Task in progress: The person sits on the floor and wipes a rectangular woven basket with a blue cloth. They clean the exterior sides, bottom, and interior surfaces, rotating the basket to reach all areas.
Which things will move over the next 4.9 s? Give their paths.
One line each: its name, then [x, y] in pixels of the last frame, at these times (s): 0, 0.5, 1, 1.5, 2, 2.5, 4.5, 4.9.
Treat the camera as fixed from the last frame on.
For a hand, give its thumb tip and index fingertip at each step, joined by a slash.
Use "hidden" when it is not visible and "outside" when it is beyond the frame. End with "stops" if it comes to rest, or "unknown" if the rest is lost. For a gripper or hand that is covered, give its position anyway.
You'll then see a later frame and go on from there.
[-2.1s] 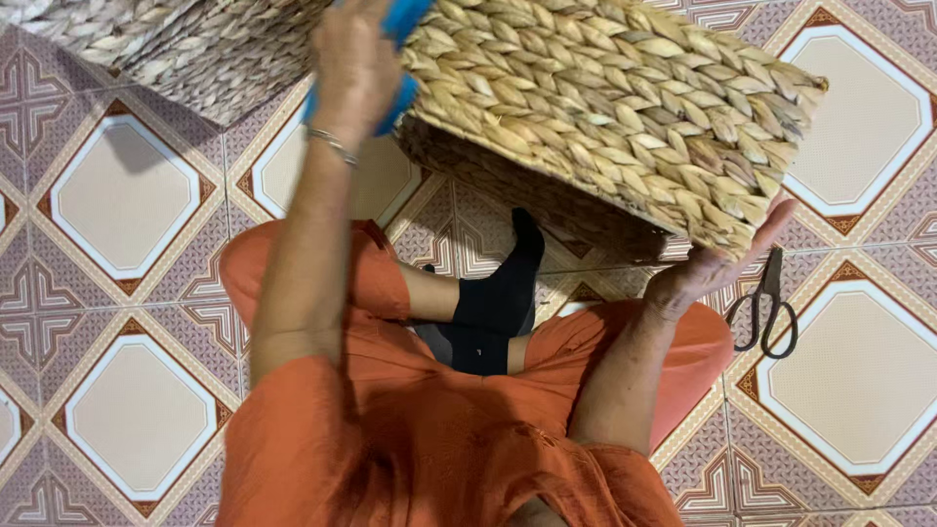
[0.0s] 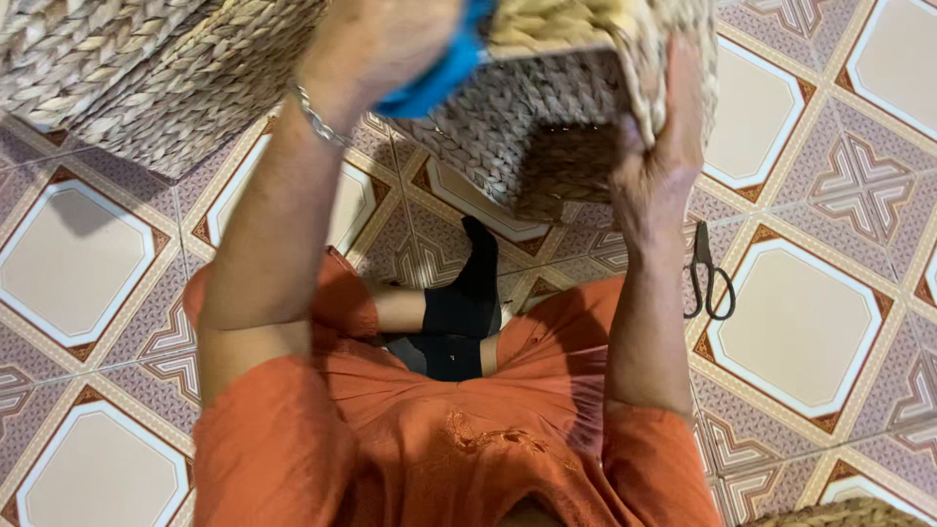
rectangular woven basket: [564, 95] [563, 85] [620, 102] [596, 89] [522, 101] [500, 100] [453, 70] [485, 89]
blue cloth: [439, 70] [547, 56] [389, 43] [358, 62] [294, 100] [307, 112] [622, 71] [531, 72]
left hand: outside/[412, 6] outside [422, 9]/[406, 2] outside [335, 77]/[309, 34] [339, 99]/[318, 52] [620, 93]/[640, 78] unknown
right hand: [622, 108]/[682, 48] [646, 115]/[691, 67] [731, 168]/[777, 138] [630, 195]/[661, 170] [616, 162]/[610, 127] [532, 135]/[535, 135] [536, 164]/[611, 102] [567, 163]/[672, 75]

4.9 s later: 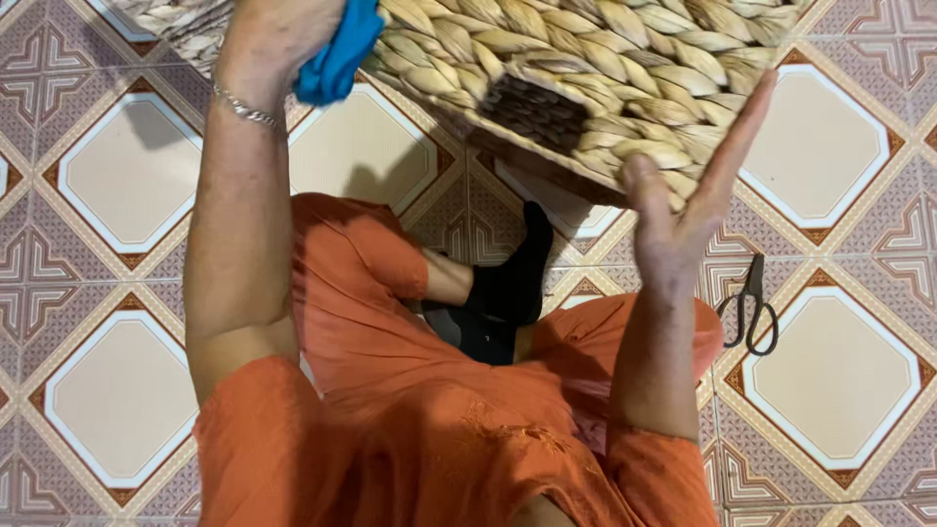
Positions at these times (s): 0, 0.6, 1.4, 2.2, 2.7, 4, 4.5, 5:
rectangular woven basket: [571, 81] [731, 82] [770, 120] [618, 106] [593, 106] [623, 111] [583, 94] [608, 101]
blue cloth: [616, 71] [512, 59] [498, 82] [419, 45] [642, 87] [457, 44] [713, 124] [403, 44]
right hand: [645, 169]/[769, 96] [854, 156]/outside outside [705, 230]/[712, 213] [790, 212]/[794, 166] [782, 216]/[785, 171] [746, 222]/[766, 186] [765, 216]/[772, 173]

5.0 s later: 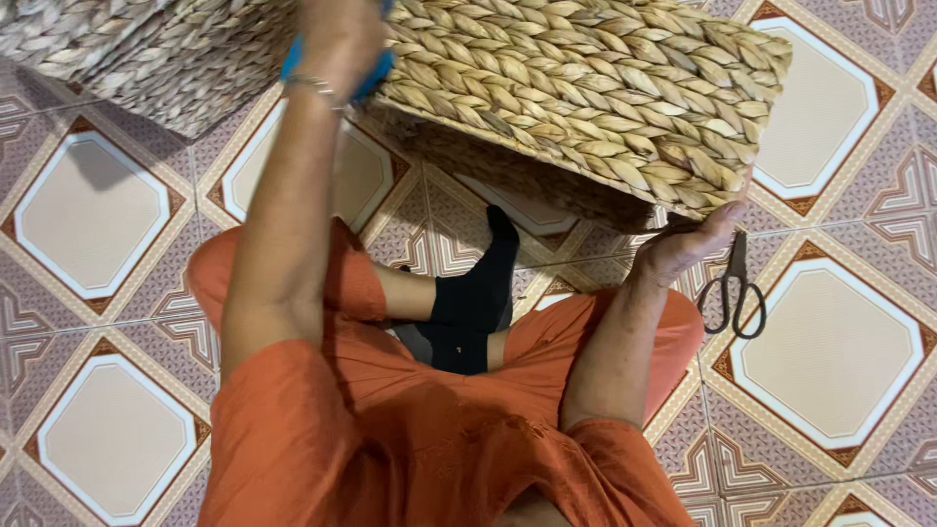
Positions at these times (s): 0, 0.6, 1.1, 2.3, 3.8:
rectangular woven basket: [571, 102] [563, 101] [559, 120] [529, 149] [514, 129]
blue cloth: [351, 62] [579, 137] [326, 76] [335, 121] [612, 201]
left hand: [386, 0]/outside [581, 156]/[603, 151] [307, 7]/[309, 21] [322, 84]/[326, 73] [607, 217]/[650, 185]
right hand: [737, 213]/[743, 166] [736, 216]/[742, 179] [724, 215]/[745, 172] [697, 216]/[701, 193] [670, 212]/[667, 191]

